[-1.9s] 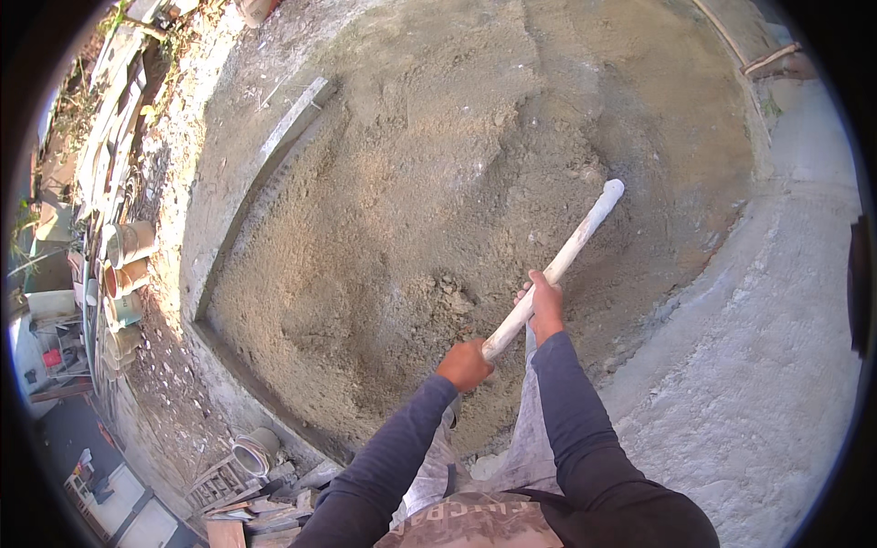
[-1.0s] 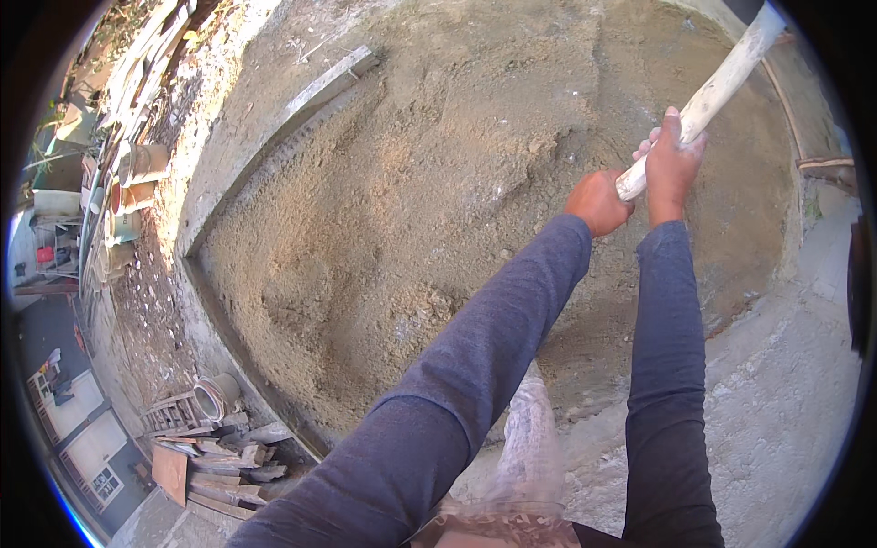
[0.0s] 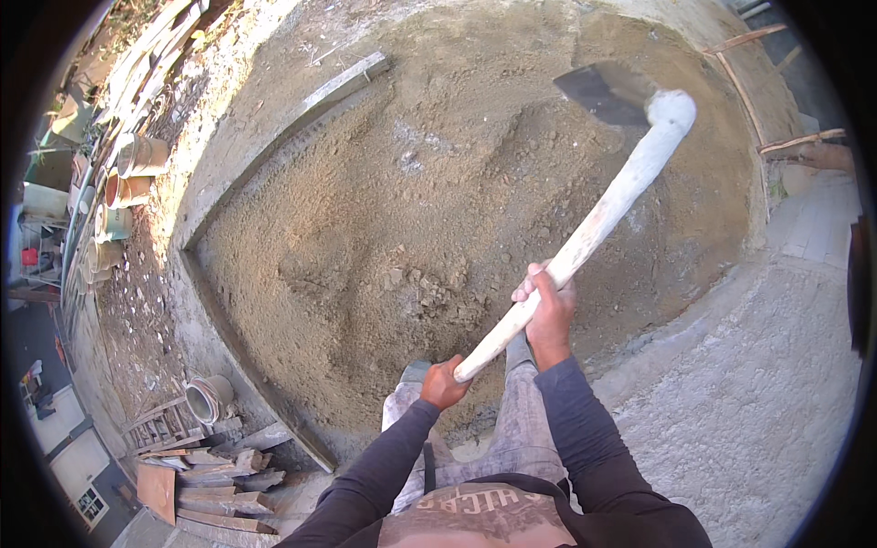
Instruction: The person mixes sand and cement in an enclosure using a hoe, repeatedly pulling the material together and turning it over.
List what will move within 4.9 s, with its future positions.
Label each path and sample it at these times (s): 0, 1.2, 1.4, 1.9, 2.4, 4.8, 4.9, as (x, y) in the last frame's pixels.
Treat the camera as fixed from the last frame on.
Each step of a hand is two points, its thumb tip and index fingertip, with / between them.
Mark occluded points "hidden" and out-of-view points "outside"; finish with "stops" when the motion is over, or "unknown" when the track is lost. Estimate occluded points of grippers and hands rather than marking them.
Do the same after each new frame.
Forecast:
wooden-handled hoe: (592, 230) (582, 281) (648, 183) (429, 349) (565, 305) (638, 308) (642, 306)
left hand: (472, 374)/(466, 367) (491, 410)/(483, 401) (552, 297)/(544, 286) (370, 457)/(361, 451) (479, 458)/(462, 452) (674, 458)/(651, 453) (675, 448)/(653, 444)
right hand: (535, 270)/(541, 265) (550, 300)/(554, 303) (622, 178)/(628, 177) (402, 362)/(404, 366) (540, 352)/(532, 355) (618, 324)/(615, 331) (628, 316)/(625, 323)

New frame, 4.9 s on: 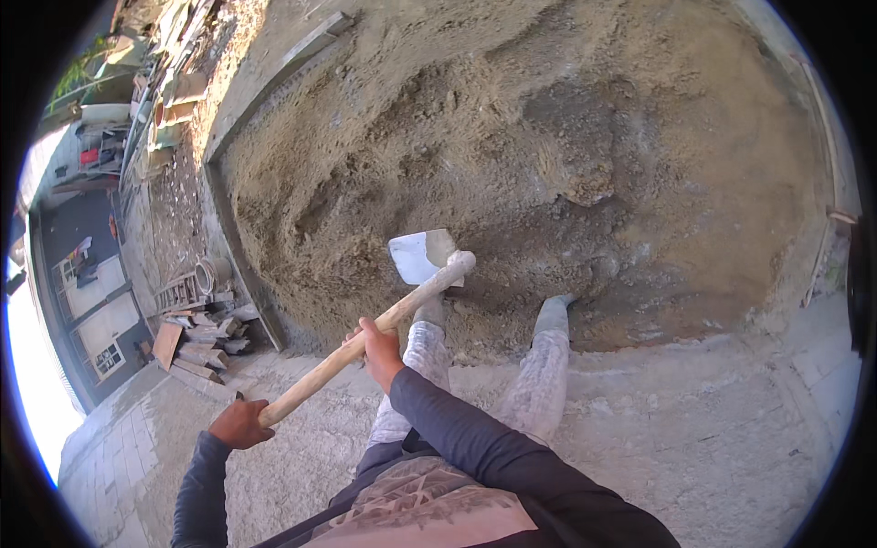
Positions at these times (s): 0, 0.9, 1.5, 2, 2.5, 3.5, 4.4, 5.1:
wooden-handled hoe: (395, 314) (570, 296) (457, 277) (714, 230) (418, 278) (671, 172) (384, 278) (652, 225)
left hand: (284, 430)/(278, 412) (483, 321)/(486, 312) (337, 375)/(333, 357) (649, 255)/(654, 246) (335, 353)/(337, 344) (616, 217)/(609, 214) (283, 383)/(277, 366) (587, 262)/(586, 247)
right hand: (373, 315)/(376, 319) (562, 291)/(559, 295) (419, 286)/(424, 290) (736, 215)/(733, 222) (429, 259)/(429, 263) (661, 169)/(659, 175) (340, 297)/(349, 301) (654, 215)/(651, 219)

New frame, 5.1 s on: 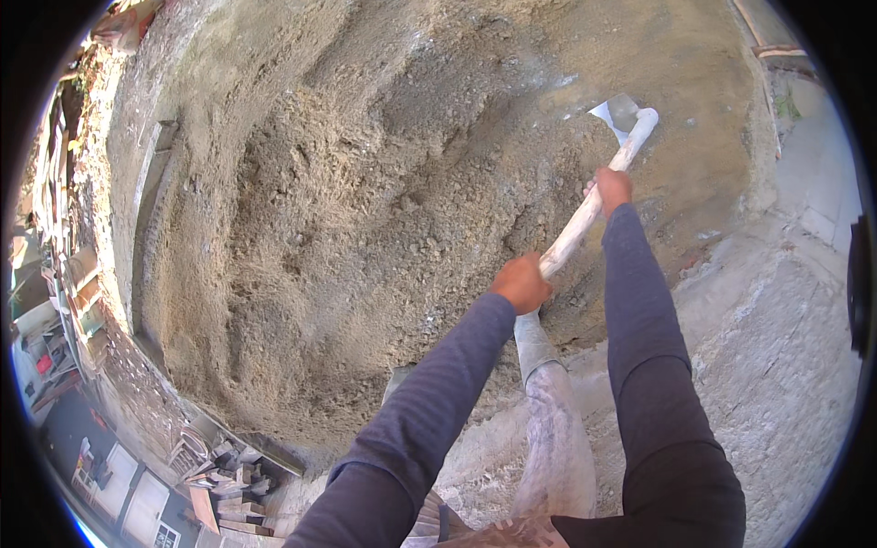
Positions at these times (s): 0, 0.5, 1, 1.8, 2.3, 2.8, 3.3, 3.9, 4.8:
wooden-handled hoe: (604, 184) (416, 354) (410, 372) (440, 396) (321, 440) (593, 161) (669, 94) (455, 101) (499, 174)
left hand: (549, 287)/(538, 265) (349, 484)/(337, 467) (348, 533)/(336, 513) (379, 494)/(380, 481) outside/(317, 535) (498, 407)/(484, 377) (638, 184)/(626, 181) (340, 227)/(342, 217) (408, 408)/(391, 386)
right hand: (596, 165)/(595, 171) (396, 356)/(400, 360) (369, 432)/(378, 428) (442, 376)/(444, 381) (320, 440)/(328, 439) (561, 165)/(568, 173) (651, 87)/(654, 98) (470, 97)/(473, 102) (465, 189)/(483, 191)

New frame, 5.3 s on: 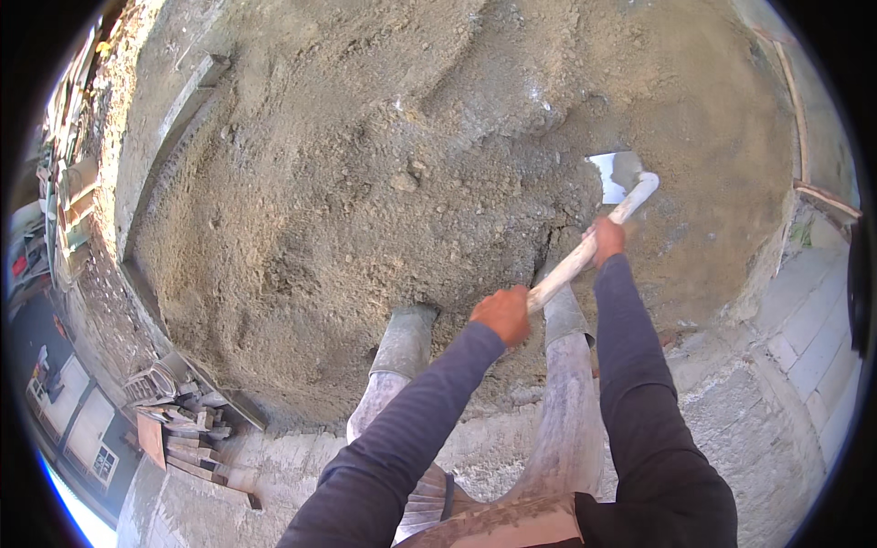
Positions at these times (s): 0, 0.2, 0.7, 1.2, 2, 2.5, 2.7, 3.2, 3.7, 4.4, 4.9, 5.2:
wooden-handled hoe: (598, 238) (493, 296) (300, 366) (706, 233) (266, 287) (630, 165) (707, 121) (569, 105) (230, 260) (636, 135) (399, 229) (260, 367)
left hand: (513, 313)/(513, 301) (383, 386)/(382, 373) (227, 526)/(219, 513) (634, 310)/(632, 298) (181, 436)/(178, 422) (537, 347)/(520, 322) (652, 189)/(643, 175) (486, 197)/(478, 177) (162, 487)/(147, 459) (637, 227)/(632, 226) (373, 396)/(373, 388) outside/(272, 532)
right hand: (595, 215)/(593, 219) (492, 273)/(496, 278) (279, 361)/(286, 364) (690, 206)/(690, 211) (278, 259)/(282, 265) (592, 171)/(602, 175) (695, 111)/(693, 117) (560, 100)/(557, 105) (209, 276)/(237, 274) (625, 134)/(624, 139) (402, 224)/(407, 229) (258, 376)/(268, 376)

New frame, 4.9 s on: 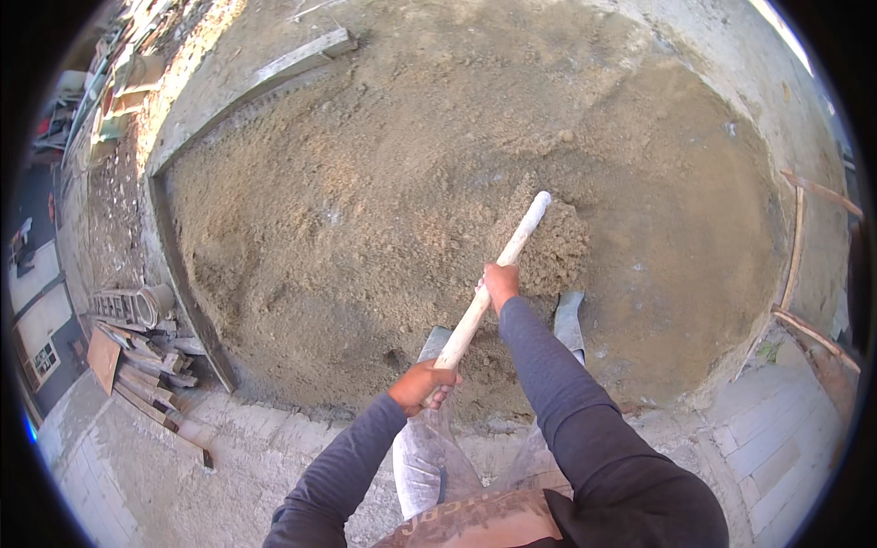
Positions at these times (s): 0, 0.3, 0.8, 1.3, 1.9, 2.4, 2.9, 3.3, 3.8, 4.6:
wooden-handled hoe: (499, 270) (383, 337) (669, 197) (685, 179) (473, 177) (671, 201) (600, 200) (447, 226) (643, 145) (556, 119)
left hand: (458, 381)/(454, 375) (331, 503)/(323, 487) (642, 333)/(619, 311) (639, 204)/(633, 192) (338, 316)/(331, 290) (640, 289)/(631, 279) (567, 270)/(563, 268) (377, 436)/(369, 418) (616, 270)/(600, 258) (497, 197)/(488, 187)
right hand: (487, 263)/(490, 268) (364, 344)/(369, 346) (648, 200)/(648, 205) (678, 174)/(674, 178) (438, 184)/(439, 193) (656, 205)/(657, 210) (581, 210)/(587, 213) (405, 258)/(417, 263) (625, 154)/(628, 160) (539, 127)/(540, 131)

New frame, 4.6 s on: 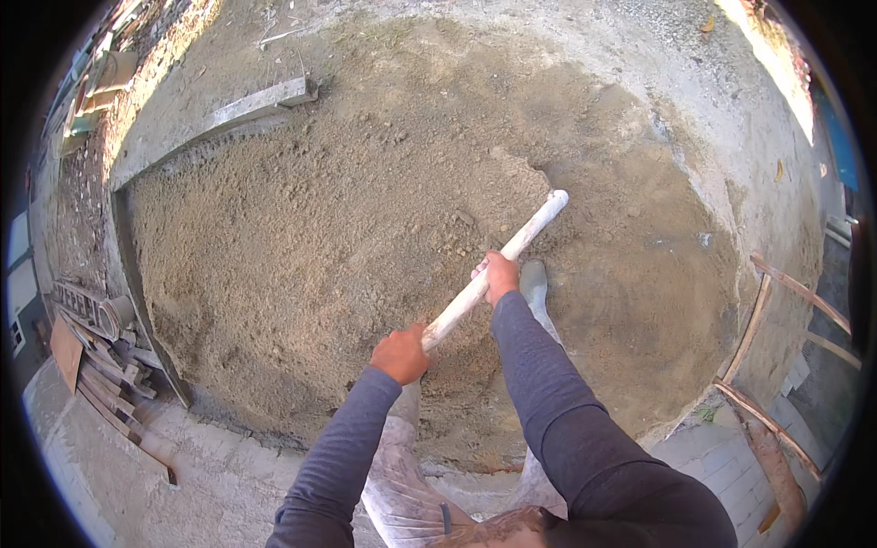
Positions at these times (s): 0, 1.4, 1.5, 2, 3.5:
wooden-handled hoe: (503, 258) (459, 299) (390, 341) (547, 237) (593, 292)
left hand: (421, 356)/(416, 339) (429, 420)/(424, 417) (366, 501)/(357, 496) (526, 387)/(516, 373) (559, 375)/(558, 366)
right hand: (486, 252)/(486, 258) (446, 304)/(457, 305) (365, 362)/(380, 362) (527, 250)/(530, 254) (579, 288)/(576, 291)

